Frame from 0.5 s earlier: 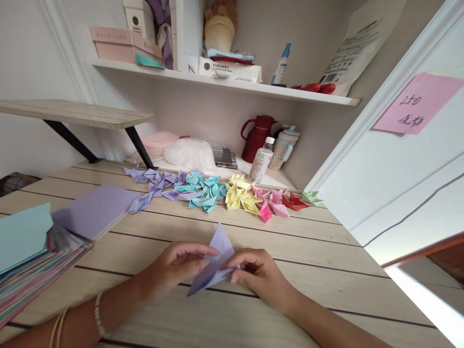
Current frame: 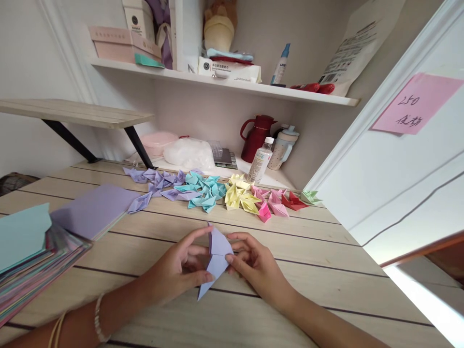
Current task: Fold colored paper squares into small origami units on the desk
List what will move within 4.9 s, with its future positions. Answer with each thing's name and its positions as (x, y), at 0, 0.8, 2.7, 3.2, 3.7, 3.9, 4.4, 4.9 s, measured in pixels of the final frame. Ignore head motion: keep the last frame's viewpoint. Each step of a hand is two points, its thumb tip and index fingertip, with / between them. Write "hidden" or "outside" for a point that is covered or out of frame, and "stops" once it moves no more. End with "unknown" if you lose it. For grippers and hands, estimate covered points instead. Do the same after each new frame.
lavender folded origami paper: (217, 258) (223, 259) (222, 264) (219, 268) (224, 267) (217, 261) (216, 260) (216, 267)
left hand: (214, 274)/(212, 229) (225, 306)/(214, 227) (213, 271)/(215, 229) (205, 262)/(218, 246) (210, 272)/(210, 260) (206, 251)/(205, 259) (209, 266)/(213, 246) (213, 262)/(215, 256)
right hand: (229, 258)/(227, 240) (218, 271)/(220, 240) (224, 281)/(222, 231) (227, 278)/(222, 242) (232, 268)/(229, 256) (232, 263)/(229, 259) (226, 270)/(223, 248) (226, 270)/(212, 267)

